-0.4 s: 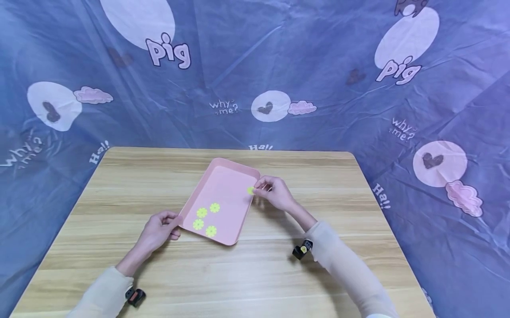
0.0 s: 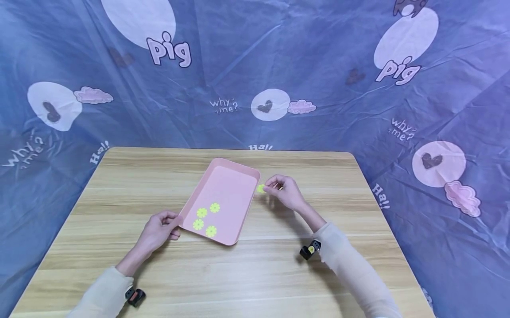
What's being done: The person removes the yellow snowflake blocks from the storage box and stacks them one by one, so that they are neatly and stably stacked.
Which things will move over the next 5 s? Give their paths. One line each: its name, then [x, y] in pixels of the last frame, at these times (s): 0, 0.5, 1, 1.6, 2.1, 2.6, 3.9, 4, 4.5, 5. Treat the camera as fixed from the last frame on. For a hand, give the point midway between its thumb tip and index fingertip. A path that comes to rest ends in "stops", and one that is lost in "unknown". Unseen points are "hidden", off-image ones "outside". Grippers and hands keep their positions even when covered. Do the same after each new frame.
yellow snowflake block: [261, 188] [274, 187] [278, 189] [278, 190] [278, 191] [279, 191] hidden hidden [278, 191] [278, 191]
right hand: [269, 189] [282, 187] [287, 188] [287, 190] [287, 190] [286, 191] [266, 190] [262, 190] [241, 194] [228, 199]

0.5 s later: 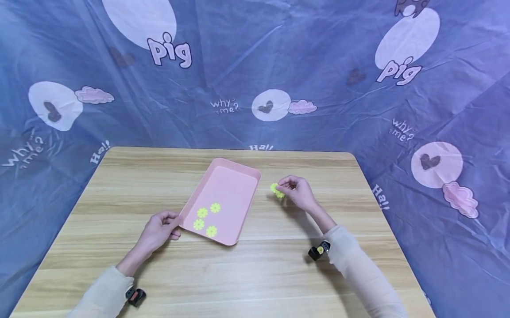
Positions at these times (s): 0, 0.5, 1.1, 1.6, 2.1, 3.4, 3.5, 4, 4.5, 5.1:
right hand: [283, 188] [288, 189] [288, 190] [287, 190] [287, 191] [266, 190] [262, 191] [242, 194] [228, 199] [218, 204]

